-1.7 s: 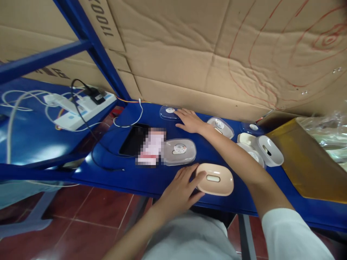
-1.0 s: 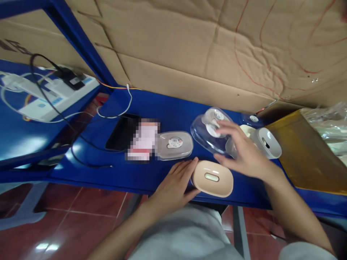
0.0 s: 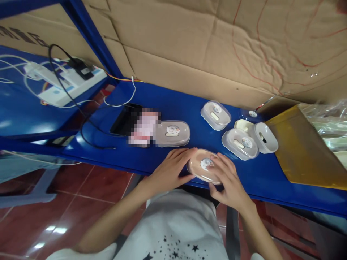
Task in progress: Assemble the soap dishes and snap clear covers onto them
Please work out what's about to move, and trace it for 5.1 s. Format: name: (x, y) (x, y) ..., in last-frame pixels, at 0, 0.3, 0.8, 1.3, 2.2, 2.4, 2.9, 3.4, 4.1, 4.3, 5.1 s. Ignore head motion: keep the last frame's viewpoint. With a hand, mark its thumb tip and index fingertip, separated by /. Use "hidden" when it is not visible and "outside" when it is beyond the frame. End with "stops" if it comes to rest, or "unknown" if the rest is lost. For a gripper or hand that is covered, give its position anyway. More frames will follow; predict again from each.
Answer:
peach soap dish bowl: (205, 166) (205, 162) (206, 153) (198, 121) (189, 104) stops
clear cover with sticker: (206, 165) (205, 161) (206, 152) (198, 119) (189, 101) stops
grey soap dish bowl: (172, 134) (172, 134) (172, 134) (172, 134) (191, 123) stops
clear cover with sticker: (172, 132) (172, 132) (172, 132) (173, 132) (192, 121) stops
grey soap dish bowl: (240, 144) (240, 144) (240, 144) (240, 144) (240, 144) (240, 144) (240, 144) (220, 146) (217, 143) (214, 133) (212, 131)
clear cover with sticker: (241, 143) (241, 143) (241, 143) (241, 143) (241, 143) (241, 143) (241, 143) (223, 145) (219, 141) (215, 132) (213, 129)
grey soap dish bowl: (265, 137) (265, 137) (265, 137) (265, 137) (265, 137) (265, 137) (265, 137) (265, 137) (264, 136) (261, 146) (239, 159)
cream soap dish base: (243, 126) (243, 126) (243, 126) (243, 126) (243, 126) (243, 126) (243, 126) (243, 126) (243, 129) (240, 141) (219, 161)
left hand: (194, 175)/(199, 150) (192, 172)/(201, 151) (179, 158)/(184, 147) (172, 148)/(174, 137) (158, 133)/(155, 118) (150, 129)/(149, 117) (129, 122)/(129, 120) (189, 161)/(195, 152) (203, 165)/(216, 154) (202, 157)/(214, 143) (210, 170)/(215, 150)
right hand: (210, 182)/(205, 168) (207, 177)/(205, 165) (209, 166)/(208, 152) (204, 139)/(199, 125) (227, 171)/(225, 161) (229, 171)/(227, 163) (242, 165)/(252, 153) (228, 168)/(231, 157) (245, 143)/(243, 136) (241, 156)/(240, 148) (239, 171)/(249, 152)

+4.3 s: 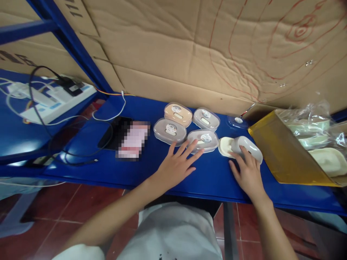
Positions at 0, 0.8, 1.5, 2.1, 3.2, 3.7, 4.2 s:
grey soap dish bowl: (248, 149) (229, 164) (190, 172) (186, 170) stops
clear cover with sticker: (238, 121) (238, 121) (238, 121) (238, 121) (214, 171) (187, 169) (187, 168)
cream soap dish base: (228, 147) (209, 169) (172, 174) hidden hidden hidden hidden
left hand: (192, 165)/(203, 151) (201, 178)/(205, 158) (180, 187)/(181, 155) (176, 182)/(179, 157) (178, 184)/(178, 153) (180, 185)/(180, 155) (179, 183)/(181, 155)
right hand: (231, 161)/(229, 153) (229, 177)/(237, 157) (193, 189)/(196, 162) (221, 153)/(218, 140) (213, 185)/(213, 165) (192, 184)/(185, 166) (192, 190)/(186, 165)

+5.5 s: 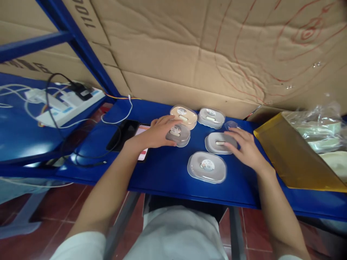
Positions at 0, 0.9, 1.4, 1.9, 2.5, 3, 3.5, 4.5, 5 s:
clear cover with sticker: (183, 114) (183, 114) (183, 114) (183, 114) (183, 114) (183, 114) (183, 114) (183, 114) (185, 106)
grey soap dish bowl: (178, 136) (186, 139) (193, 134) (201, 132) (193, 128) stops
clear cover with sticker: (177, 131) (188, 129) stops
grey soap dish bowl: (220, 143) (228, 136) (234, 130) (255, 132) stops
clear cover with sticker: (232, 129) (241, 126) (241, 126) (241, 126) (241, 126) hidden hidden hidden hidden
grey soap dish bowl: (207, 168) (207, 168) (207, 168) (207, 168) (207, 166) (211, 161) (205, 150) (225, 136) (224, 146)
clear cover with sticker: (207, 165) (207, 165) (207, 165) (207, 165) (209, 155) (216, 136) (215, 137) hidden hidden
left hand: (176, 145)/(183, 124) (185, 149)/(186, 143) (193, 142)/(195, 138) (188, 132)/(190, 127) (201, 156)/(198, 151) (205, 173)/(209, 166) (204, 162)/(207, 159) (197, 141)/(204, 132) (186, 118)/(191, 107)
right hand: (225, 144)/(223, 133) (222, 144)/(220, 134) (224, 139)/(223, 130) (213, 160)/(209, 153) (208, 160)/(204, 150) (220, 142)/(216, 135) (209, 153)/(203, 149) (233, 139)/(224, 136) (211, 123)/(208, 112)

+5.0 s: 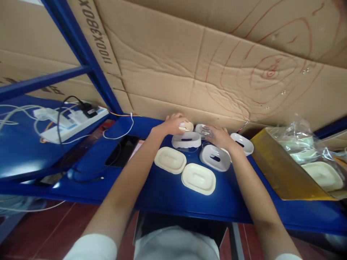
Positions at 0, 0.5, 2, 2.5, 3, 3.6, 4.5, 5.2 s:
clear cover with sticker: (183, 123) hidden (160, 129) (157, 128) stops
grey soap dish bowl: (187, 140) (187, 140) (187, 140) (187, 140) (187, 140) (187, 149) (215, 133) (215, 133)
clear cover with sticker: (188, 148) (188, 148) (188, 148) (188, 148) (188, 148) (188, 148) (188, 148) (182, 153)
grey soap dish bowl: (204, 131) (204, 131) (207, 135) (221, 130) (226, 132) (231, 133) stops
clear cover with sticker: (206, 130) (209, 131) (234, 140) hidden hidden hidden hidden hidden
right hand: (207, 138)/(203, 128) (207, 138)/(207, 128) (206, 137)/(205, 138) (224, 124)/(220, 125) (232, 124)/(227, 121) (183, 167)/(178, 155) (199, 150)/(196, 144) (188, 161)/(184, 164)

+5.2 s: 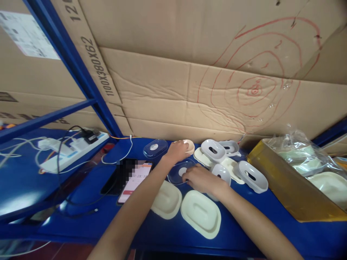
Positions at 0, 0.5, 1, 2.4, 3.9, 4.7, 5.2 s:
peach soap dish bowl: (186, 147) (187, 145) (177, 139) (171, 147) stops
clear cover with sticker: (181, 173) (182, 170) (187, 162) (191, 160) stops
grey soap dish bowl: (220, 177) (220, 177) (220, 177) (220, 177) (220, 177) (195, 167) (195, 167)
cream soap dish base: (201, 214) (201, 214) (201, 214) (201, 192) (199, 198) (189, 189) hidden
cream soap dish base: (166, 199) (166, 199) (166, 199) (170, 178) (168, 172) stops
left hand: (189, 153)/(188, 148) (188, 150)/(186, 144) (178, 138)/(177, 140) (186, 199)/(188, 178) (192, 212)/(195, 213) (193, 207)/(196, 182) (193, 213)/(197, 184)
right hand: (188, 181)/(184, 185) (189, 179)/(185, 181) (192, 164)/(189, 167) (203, 206)/(200, 188) (216, 182)/(213, 175) (208, 206)/(204, 191) (213, 205)/(203, 193)

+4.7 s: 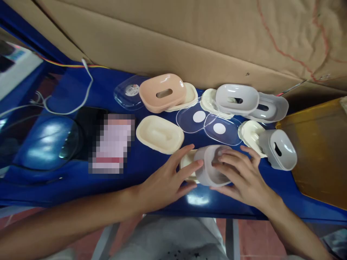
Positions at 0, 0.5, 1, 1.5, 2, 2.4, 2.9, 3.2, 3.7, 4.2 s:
grey soap dish bowl: (214, 165) (208, 168) (205, 167) (205, 163) (206, 164) (206, 167) (209, 168) (207, 166) (208, 172) (207, 171)
clear cover with sticker: (222, 129) (222, 129) (222, 129) (222, 129) (222, 129) (236, 140) (220, 158) (215, 162) (210, 166) (207, 166)
left hand: (193, 180)/(203, 161) (192, 185)/(202, 160) (187, 183)/(196, 167) (191, 175)/(199, 165) (196, 180)/(197, 167) (192, 179)/(203, 167) (193, 180)/(206, 162) (194, 181)/(205, 159) stops
right hand: (212, 184)/(211, 168) (219, 181)/(209, 168) (218, 179)/(205, 174) (222, 176)/(209, 171) (227, 159)/(220, 149) (255, 151)/(245, 146) (240, 151)/(230, 143) (220, 186)/(220, 150) (217, 188)/(203, 165) (209, 187)/(202, 166)

